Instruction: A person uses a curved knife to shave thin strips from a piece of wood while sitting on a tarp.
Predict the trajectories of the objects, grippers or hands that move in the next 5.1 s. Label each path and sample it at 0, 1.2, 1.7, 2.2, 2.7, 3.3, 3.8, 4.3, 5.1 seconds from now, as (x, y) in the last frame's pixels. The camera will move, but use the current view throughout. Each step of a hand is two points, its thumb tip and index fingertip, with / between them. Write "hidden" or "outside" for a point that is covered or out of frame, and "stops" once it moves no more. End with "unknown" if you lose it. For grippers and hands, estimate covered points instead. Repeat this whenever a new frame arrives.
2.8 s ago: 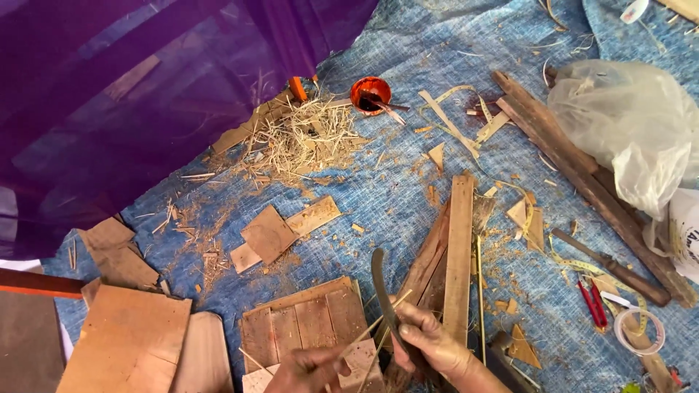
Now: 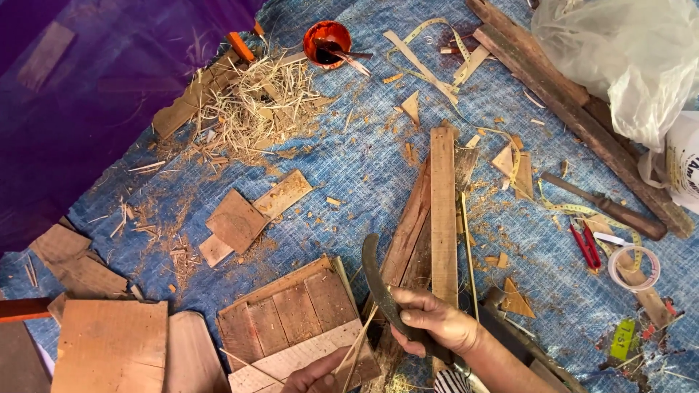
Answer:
curved knife: (389, 306) (416, 302) (384, 325) (380, 333) (439, 291) (403, 304) (402, 302) (430, 310) (435, 305)
thin wooden stick: hidden hidden hidden (347, 364) (352, 359) (359, 352) (349, 346) hidden hidden
thin wooden stick: (251, 366) (251, 366) (251, 366) (251, 366) (251, 366) (251, 366) (251, 366) (251, 366) (240, 315)
right hand: (403, 316)/(381, 301) (426, 312)/(415, 263) (400, 338)/(383, 303) (396, 349)/(379, 308) (444, 291)/(442, 258) (412, 304)/(402, 272) (407, 307)/(391, 268) (432, 309)/(414, 290) (437, 304)/(420, 287)

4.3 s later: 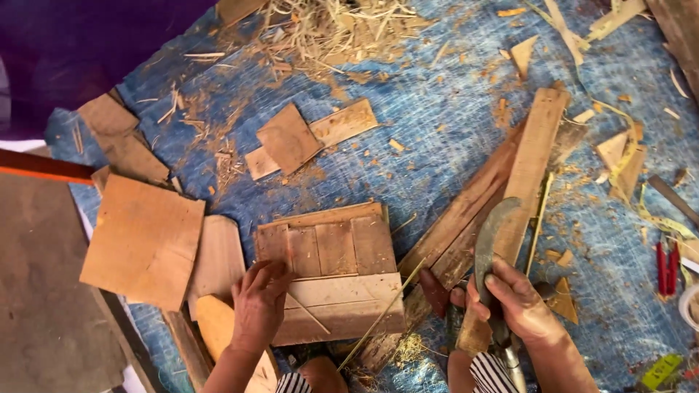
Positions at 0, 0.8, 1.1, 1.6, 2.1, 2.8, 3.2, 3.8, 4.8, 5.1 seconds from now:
curved knife: (484, 278) (494, 277) (493, 278) (500, 281) (486, 285) (454, 300) (389, 321) (502, 285) (525, 277) (520, 276)
thin wooden stick: hidden hidden hidden (337, 245) (327, 255) stops
thin wooden stick: (306, 311) (286, 236) (306, 245) (335, 257) (327, 264) stops
long thin bamboo strip: (382, 314) (382, 314) (382, 314) (382, 314) (337, 268) (345, 268) (430, 274) (420, 303) (441, 277) (441, 278)
left hand: (289, 286)/(295, 275) (297, 273)/(296, 269) (312, 268)/(320, 257) (305, 268)/(305, 243) (348, 318)/(343, 310) (346, 304)/(344, 276) (380, 327)/(387, 339) (363, 343)/(375, 337) (349, 321)/(362, 313) (358, 324)/(369, 323)
right hand: (488, 278)/(471, 252) (497, 277)/(482, 253) (496, 277)/(481, 260) (504, 280)/(492, 272) (491, 283)/(484, 288) (464, 307)/(435, 285) (403, 327)/(382, 283) (509, 287)/(488, 254) (532, 277)/(517, 234) (527, 271)/(509, 231)

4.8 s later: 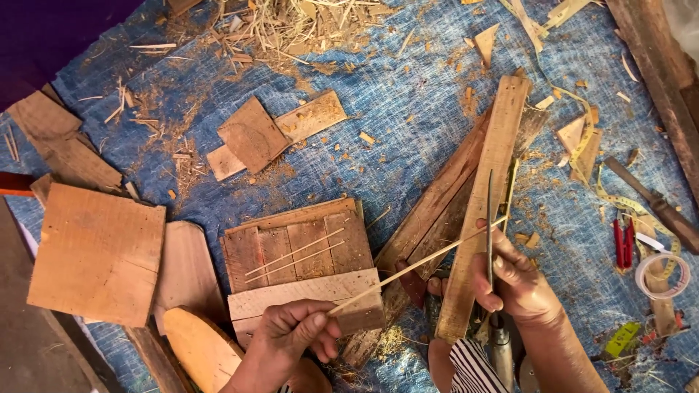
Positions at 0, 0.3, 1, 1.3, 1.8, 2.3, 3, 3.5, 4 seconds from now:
curved knife: (489, 262) (484, 261) (421, 269) (399, 271) (365, 302) (401, 271) (401, 272) (414, 271) (385, 297)
long thin bamboo strip: (410, 269) (410, 270) (388, 272) (385, 269) (397, 261) (383, 274) (346, 272) (391, 272) (393, 274)
left hand: (322, 320)/(335, 310) (331, 322)/(342, 320) (341, 329)/(355, 314) (338, 326)/(345, 306) (352, 323)/(366, 301) (336, 327)/(350, 313) (308, 326)/(317, 306) (338, 322)/(349, 308) (337, 326)/(351, 315)
right hand: (496, 261)/(480, 221) (491, 256)/(473, 219) (429, 266)/(410, 264) (412, 275)/(397, 270) (381, 313)/(363, 306) (413, 279)/(395, 270) (415, 286)/(400, 236) (422, 275)/(405, 262) (401, 306)/(375, 272)

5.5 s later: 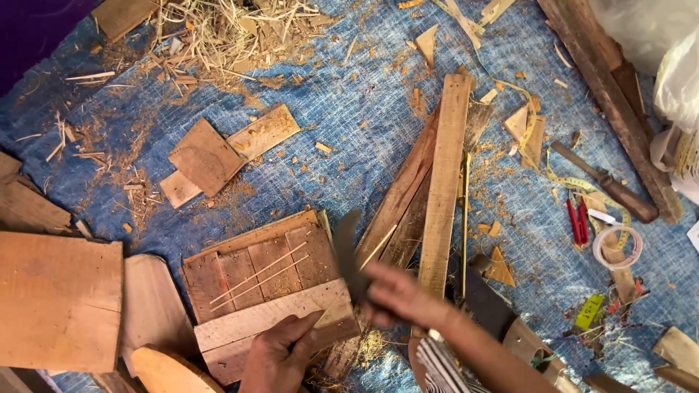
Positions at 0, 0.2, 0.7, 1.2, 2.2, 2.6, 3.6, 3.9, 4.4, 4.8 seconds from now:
curved knife: (356, 284) (378, 269) (352, 290) (328, 322) (401, 262) (321, 322) (383, 279) (379, 279) (336, 318) (377, 284)
thin wooden stick: (258, 273) (258, 273) (258, 273) (258, 273) (258, 273) (258, 273) (258, 273) (233, 270) (322, 304) (325, 314)
long thin bamboo strip: (363, 265) (356, 275) (357, 277) (342, 289) (350, 315) (315, 294) (236, 338) stops
left hand: (314, 338)/(325, 320) (305, 340)/(313, 326) (323, 342)/(326, 321) (324, 333)/(337, 333) (331, 364)/(349, 333) (317, 336)/(332, 339) (269, 266)/(269, 257) (260, 270)/(262, 262) (329, 318)/(341, 323) (322, 332)/(337, 318)
right hand: (372, 291)/(356, 283) (390, 266)/(376, 263) (366, 296)/(349, 289) (346, 329)/(321, 287) (412, 268)/(400, 253) (339, 332)/(314, 293) (389, 280)/(372, 247) (386, 284)/(371, 248) (351, 330)/(331, 274) (388, 298)/(382, 251)

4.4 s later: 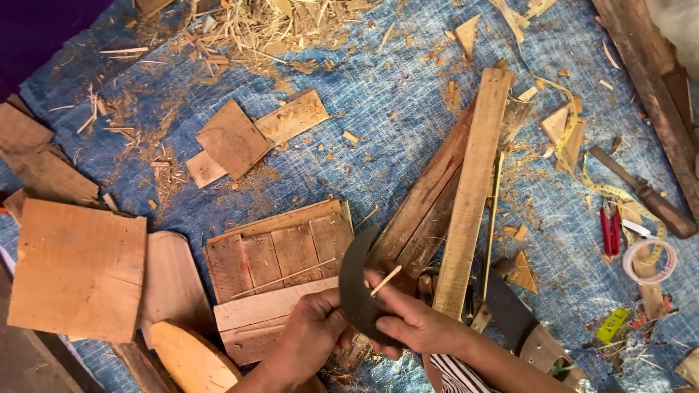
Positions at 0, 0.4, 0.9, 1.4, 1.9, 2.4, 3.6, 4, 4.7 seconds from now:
curved knife: (363, 311) (407, 283) (361, 318) (409, 281) (391, 292) (370, 321) (451, 259) (385, 290) (394, 310)
thin wooden stick: (366, 298) (366, 308) (382, 296) (371, 319) (371, 318) (390, 296) (378, 320) (371, 317) (342, 276)
left hand: (355, 311)/(367, 317) (347, 324)/(362, 311) (358, 321)/(364, 328) (347, 340)/(365, 329) (347, 339)/(366, 323) (351, 335)/(372, 321) (339, 358)/(364, 330) (345, 342)/(369, 318) (348, 287)/(347, 275)
right hand: (377, 325)/(361, 266) (418, 299)/(417, 250) (381, 334)/(356, 287) (422, 298)/(422, 259) (410, 313)/(399, 292) (391, 336)/(362, 294) (456, 270)/(464, 230) (401, 307)/(381, 270) (412, 317)/(372, 281)

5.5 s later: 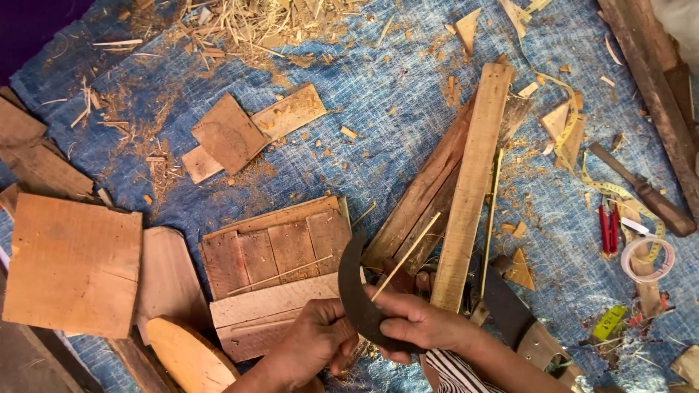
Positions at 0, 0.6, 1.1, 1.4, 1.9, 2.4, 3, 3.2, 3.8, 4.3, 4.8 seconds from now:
curved knife: (363, 314) (365, 311) (419, 268) (420, 277) (365, 307) (420, 274) (425, 266) (475, 243) (353, 321) (359, 317) (402, 300)
thin wooden stick: (391, 275) (392, 268) (376, 297) (379, 284) (389, 271) (371, 283) (376, 295) (374, 294) (373, 298) (374, 296) (324, 276)
left hand: (362, 323)/(361, 338) (355, 319)/(357, 332) (335, 346)/(346, 361) (341, 335)/(359, 336) (349, 331)/(368, 318) (339, 334)/(360, 317) (332, 348)/(352, 322) (322, 352)/(340, 324) (353, 323)/(356, 330) (355, 325)/(366, 329) (321, 285)/(330, 276)
right hand: (382, 330)/(354, 290) (383, 326)/(354, 307) (430, 278)/(416, 277) (437, 295)/(418, 244) (380, 322)/(353, 286) (430, 285)/(422, 237) (440, 267)/(421, 244) (477, 239)/(465, 209) (376, 337)/(347, 296) (380, 334)/(358, 279) (419, 316)/(385, 303)

